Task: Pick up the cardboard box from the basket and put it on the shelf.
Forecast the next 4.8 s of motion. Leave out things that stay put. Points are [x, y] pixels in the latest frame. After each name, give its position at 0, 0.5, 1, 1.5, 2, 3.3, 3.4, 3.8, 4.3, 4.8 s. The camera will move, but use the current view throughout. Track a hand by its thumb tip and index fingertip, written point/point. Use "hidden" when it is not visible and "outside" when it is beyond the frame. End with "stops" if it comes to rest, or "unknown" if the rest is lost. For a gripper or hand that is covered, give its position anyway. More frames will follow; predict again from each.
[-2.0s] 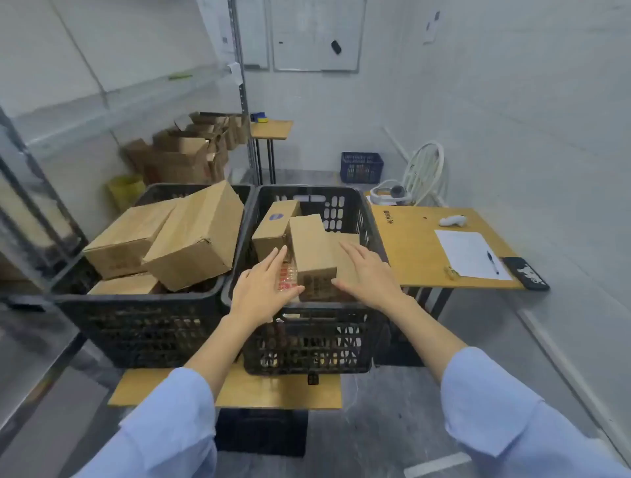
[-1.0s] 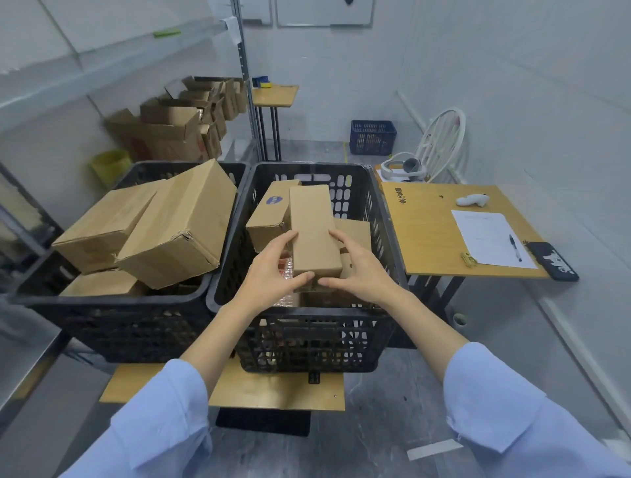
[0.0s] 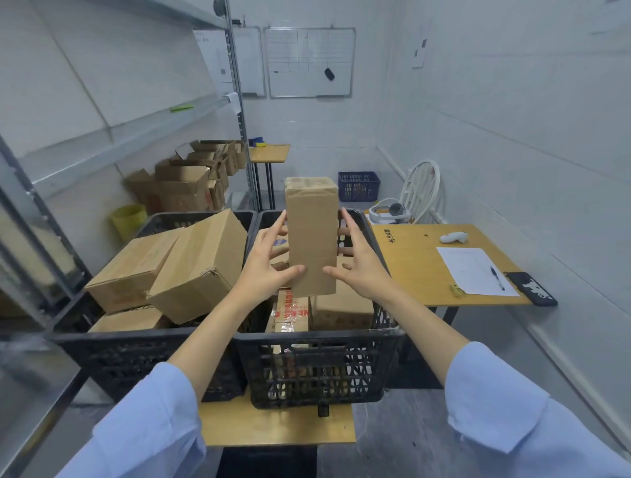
narrow cardboard box with handwritten shipping label: [313, 237] [312, 225] [311, 231] [306, 231] [293, 227] hidden hidden hidden hidden hidden
left hand: [308, 261]/[284, 211] [307, 256]/[285, 215] [304, 261]/[289, 222] [300, 262]/[281, 221] [286, 271]/[270, 232] unknown
right hand: [320, 267]/[339, 212] [320, 244]/[334, 226] [319, 267]/[335, 221] [315, 280]/[330, 225] [305, 271]/[321, 238] unknown

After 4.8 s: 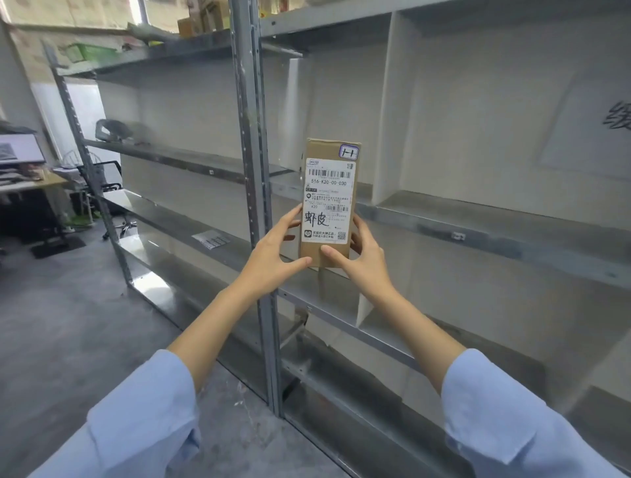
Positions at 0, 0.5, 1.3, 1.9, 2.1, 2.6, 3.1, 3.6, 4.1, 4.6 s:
narrow cardboard box with handwritten shipping label: [328, 204] [308, 152] [310, 147] [314, 148] [312, 148] [309, 147] [309, 147] [309, 147] hidden hidden
left hand: [313, 258]/[302, 201] [274, 191]/[274, 166] [269, 177]/[276, 157] [268, 179]/[275, 159] [269, 180]/[277, 162] [279, 184]/[284, 166] [305, 202]/[314, 186] [384, 256]/[398, 232] outside outside
right hand: [321, 247]/[345, 211] [296, 182]/[319, 159] [297, 170]/[320, 150] [299, 173]/[321, 153] [299, 171]/[321, 152] [302, 173]/[319, 157] [317, 196]/[335, 177] [403, 259]/[433, 235] outside unknown

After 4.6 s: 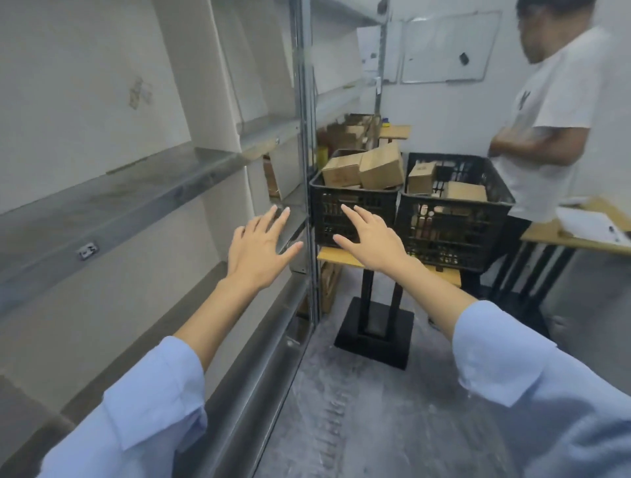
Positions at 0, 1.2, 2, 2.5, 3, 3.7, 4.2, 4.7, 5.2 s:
large taped cardboard box: [382, 166] [382, 166] [381, 162] [385, 159] [402, 150] [371, 159] [331, 187] [293, 208] [269, 237]
left hand: [299, 239]/[287, 206] [372, 178]/[361, 163] [372, 174]/[362, 162] [377, 173]/[367, 161] [396, 169]/[379, 150] [374, 184]/[347, 159] [334, 197]/[301, 175] [295, 220]/[253, 204] [275, 252]/[221, 248]
right hand: [336, 232]/[345, 202] [397, 174]/[404, 159] [389, 169]/[395, 155] [391, 170]/[399, 157] [415, 163]/[423, 151] [394, 184]/[399, 151] [354, 191]/[352, 155] [315, 208]/[309, 173] [298, 229]/[282, 207]

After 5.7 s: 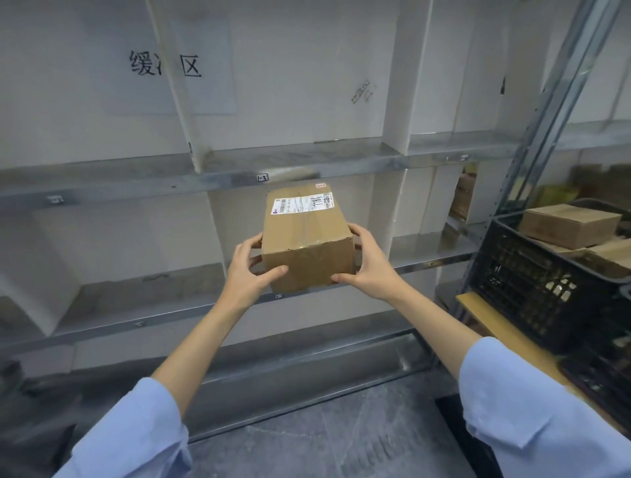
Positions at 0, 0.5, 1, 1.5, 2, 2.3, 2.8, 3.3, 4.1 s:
large taped cardboard box: [307, 237] [282, 236] [213, 219] [58, 214] outside outside outside outside outside
left hand: [287, 265]/[267, 235] [268, 279]/[237, 237] [213, 282]/[170, 236] [86, 315]/outside outside outside outside outside outside
right hand: [328, 275]/[343, 225] [312, 287]/[327, 226] [243, 268]/[260, 214] [127, 270]/[123, 220] outside outside outside outside outside

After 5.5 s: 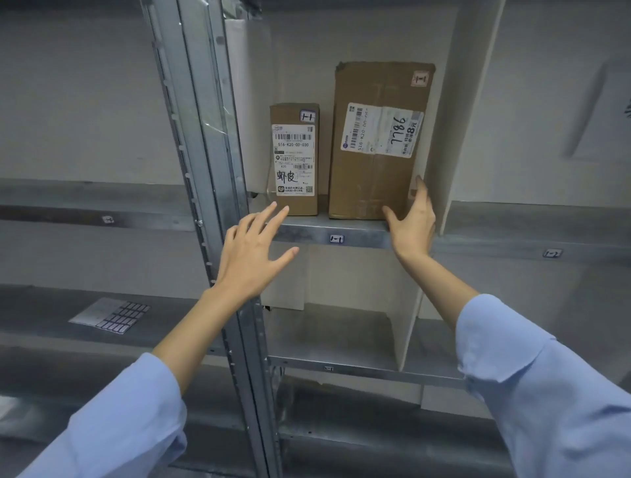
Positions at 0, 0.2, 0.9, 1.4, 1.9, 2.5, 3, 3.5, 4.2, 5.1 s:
large taped cardboard box: [380, 141] [430, 174] stops
left hand: [295, 244]/[284, 205] [317, 246]/[308, 206] outside outside unknown
right hand: [389, 207]/[421, 177] [393, 209]/[427, 178] outside unknown

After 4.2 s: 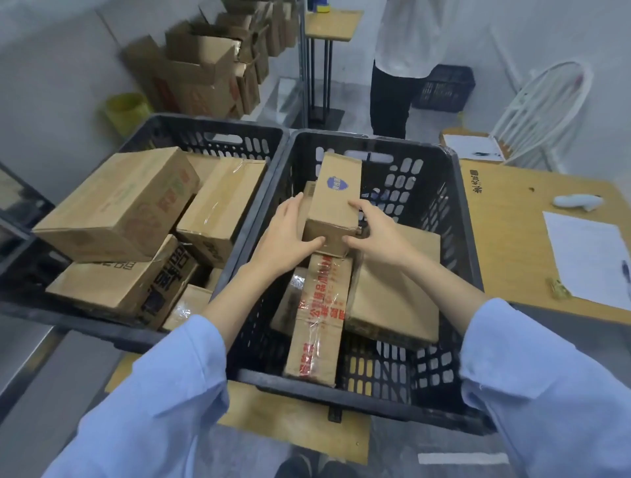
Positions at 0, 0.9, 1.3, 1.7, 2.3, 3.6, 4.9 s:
narrow cardboard box with blue shield logo: [333, 202] [335, 194] [250, 165] outside hidden hidden hidden
left hand: [325, 237]/[299, 190] [330, 238]/[318, 189] [237, 217]/[210, 171] outside unknown
right hand: [342, 238]/[352, 199] [327, 246]/[355, 189] [267, 201]/[281, 152] [43, 322]/[14, 221] unknown

